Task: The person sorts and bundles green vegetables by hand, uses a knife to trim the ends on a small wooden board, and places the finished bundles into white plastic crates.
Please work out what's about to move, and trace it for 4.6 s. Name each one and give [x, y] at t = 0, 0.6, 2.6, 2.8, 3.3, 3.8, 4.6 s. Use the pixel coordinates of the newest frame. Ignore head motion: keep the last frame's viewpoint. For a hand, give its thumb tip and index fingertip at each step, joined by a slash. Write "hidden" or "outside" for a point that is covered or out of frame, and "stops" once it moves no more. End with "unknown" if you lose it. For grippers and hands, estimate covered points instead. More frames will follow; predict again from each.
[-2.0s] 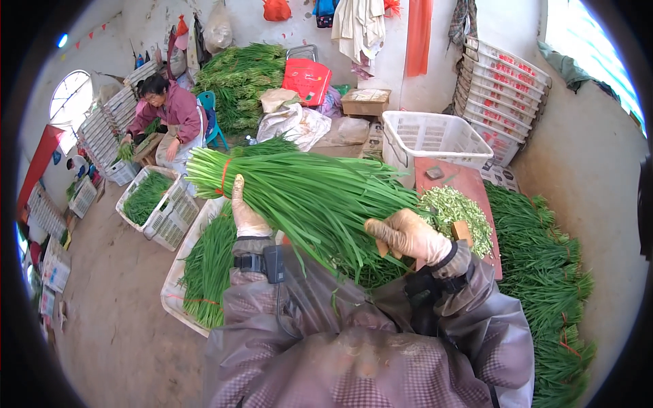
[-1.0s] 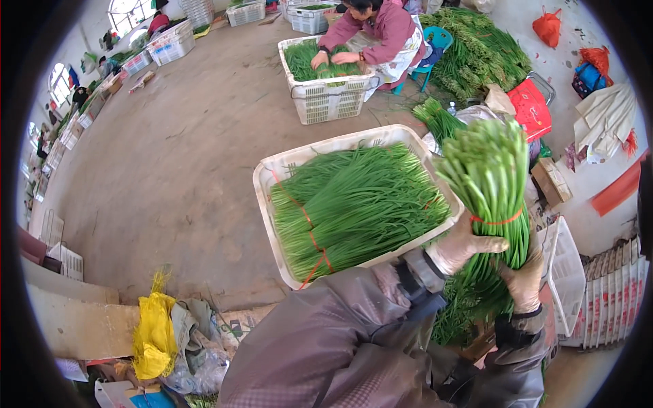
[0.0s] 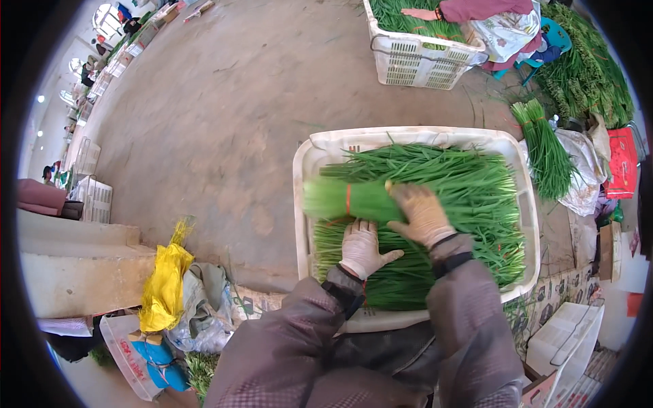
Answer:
bundle of green chives tied with red band: [393, 202] [410, 199] hidden hidden hidden hidden hidden
left hand: [396, 253]/[370, 218] [375, 196]/[373, 180] [442, 189]/[434, 156] [500, 215]/[504, 181] [547, 320]/[577, 303] [531, 374]/[560, 365] unknown
right hand: [397, 220]/[393, 181] [383, 225]/[386, 192] outside outside outside outside outside

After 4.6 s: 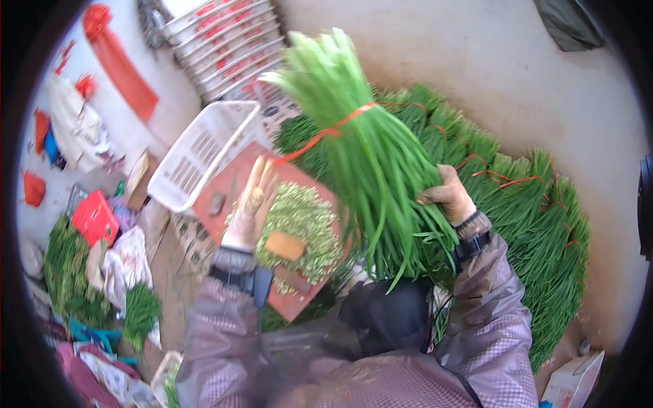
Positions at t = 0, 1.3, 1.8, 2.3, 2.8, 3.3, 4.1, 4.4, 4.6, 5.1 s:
bundle of green chives tied with red band: [372, 158] [236, 290] [229, 297] [226, 293] [232, 294] stops
knife: [281, 272] [281, 272] [281, 272] [285, 264] [269, 255] [277, 263] [274, 264] [275, 271] [266, 257] [281, 272]
left hand: [252, 194]/[263, 161] [257, 295]/[240, 267] [283, 290]/[245, 248] [270, 284]/[248, 256] [277, 286]/[258, 256] [283, 287]/[254, 252] [281, 280]/[263, 264] [275, 279]/[259, 266] [277, 275]/[261, 261] [279, 281]/[260, 266]
right hand: [421, 200]/[409, 182] [270, 272]/[229, 256] [287, 275]/[265, 255] [293, 273]/[293, 257] [299, 286]/[305, 278] [302, 291]/[308, 282] [300, 293]/[304, 282] [287, 285]/[291, 272] [287, 280]/[292, 277] [302, 296]/[305, 287]

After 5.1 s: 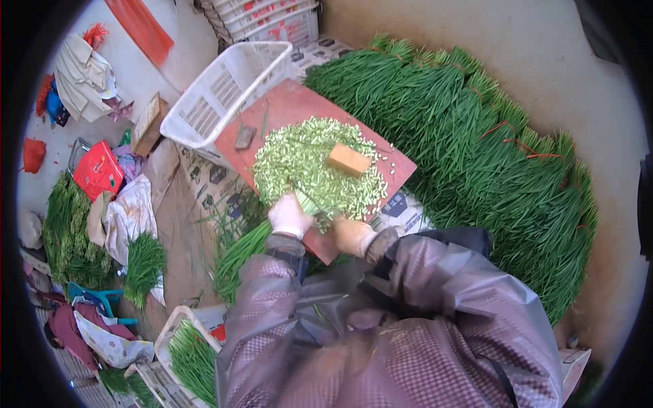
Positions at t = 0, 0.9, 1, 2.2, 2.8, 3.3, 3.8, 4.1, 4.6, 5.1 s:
bundle of green chives tied with red band: [260, 237] [260, 225] [250, 214] [245, 320] [233, 358] [231, 320] [225, 321] [231, 342] [243, 329] [241, 327]
knife: [318, 209] [230, 282] stops
wooden block brush: [349, 160] [349, 160] [349, 160] [290, 195] [209, 304] [215, 250] [229, 205] [180, 365] [196, 247] [297, 220]
left hand: [312, 219]/[292, 202] [267, 231]/[220, 167] [267, 251]/[195, 179] [252, 323]/[216, 310] [262, 327]/[223, 307] [242, 326]/[206, 303] [226, 330]/[215, 305] [218, 353]/[216, 318] [230, 346]/[242, 307] [232, 348]/[245, 310]
right hand: [337, 238]/[339, 229] [250, 253]/[241, 203] [239, 231]/[230, 184] [271, 207]/[272, 195] [223, 303]/[213, 294] [233, 251]/[210, 218] [241, 207]/[226, 178] [199, 330]/[175, 335] [210, 248]/[193, 226] [255, 252]/[254, 242]

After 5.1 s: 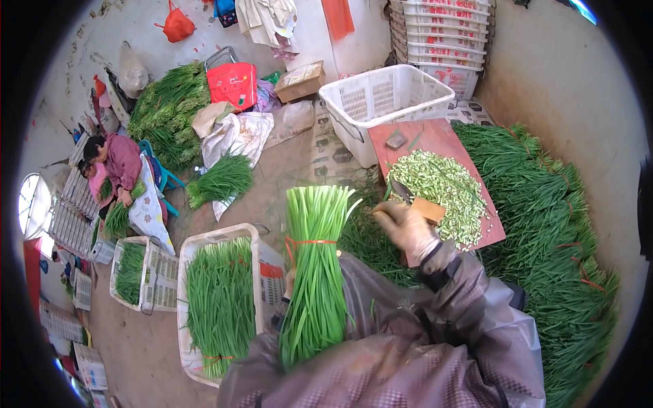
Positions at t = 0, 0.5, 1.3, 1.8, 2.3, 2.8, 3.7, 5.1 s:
wooden block brush: [428, 211] [428, 211] [419, 202] [397, 181] [368, 171] [440, 202] [439, 214] [439, 214]
left hand: [294, 278]/[328, 257] [294, 274]/[330, 255] [300, 267]/[335, 252] [302, 263]/[337, 249] [298, 257]/[334, 243] [305, 258]/[340, 247] [308, 255]/[344, 247] [312, 256]/[346, 252]
right hand: [375, 218]/[378, 211] [336, 243]/[345, 259] [397, 201]/[398, 179] [395, 191]/[402, 170] [357, 186]/[363, 160] [425, 200]/[426, 185] [339, 207]/[338, 209] [343, 212]/[344, 222]

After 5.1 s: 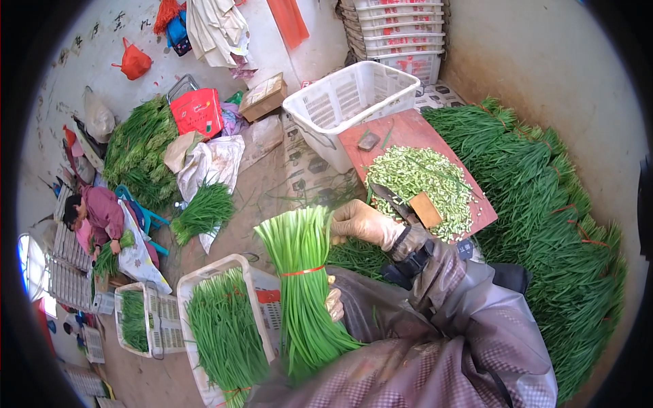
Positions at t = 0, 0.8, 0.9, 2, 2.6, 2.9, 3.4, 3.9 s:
bundle of green chives tied with red band: [304, 291] [302, 293] [302, 287] [307, 283] [319, 280] [320, 281] [318, 283] [321, 279]
left hand: [304, 280]/[338, 269] [285, 292]/[317, 269] [281, 292]/[311, 268] [317, 311]/[291, 261] [329, 304]/[298, 262] stops
right hand: [326, 231]/[329, 240] [458, 111]/[455, 114] [447, 128]/[446, 129] [352, 250]/[343, 237] [372, 274]/[367, 263] [375, 267]/[369, 263] [410, 242]/[405, 239] [371, 266]/[366, 250]

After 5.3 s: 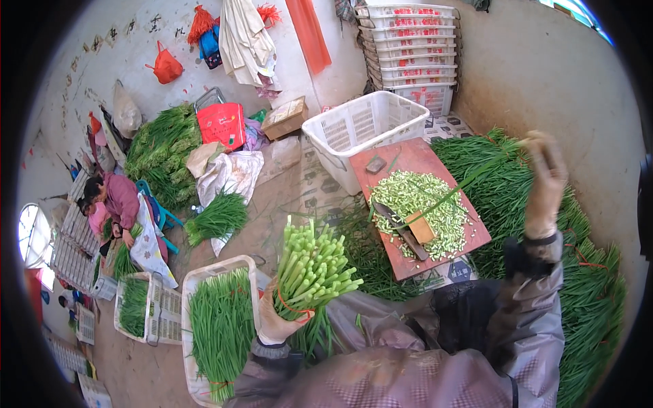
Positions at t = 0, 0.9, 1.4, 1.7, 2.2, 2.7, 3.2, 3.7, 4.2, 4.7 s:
bundle of green chives tied with red band: [304, 289] [309, 290] [312, 291] [316, 288] [324, 286] [328, 290] [331, 295] stops
left hand: [313, 312]/[282, 276] [320, 312]/[292, 274] [322, 313]/[294, 274] [325, 308]/[297, 272] [333, 306]/[305, 275] [338, 307]/[312, 274] [342, 312]/[320, 275] stops
right hand: [528, 147]/[525, 143] [356, 262]/[355, 251] [350, 250]/[349, 240] [374, 207]/[367, 212] [395, 207]/[390, 206] [369, 246]/[366, 238] [382, 254]/[382, 249] [394, 242]/[387, 234] [384, 257]/[386, 255] [476, 132]/[476, 137]

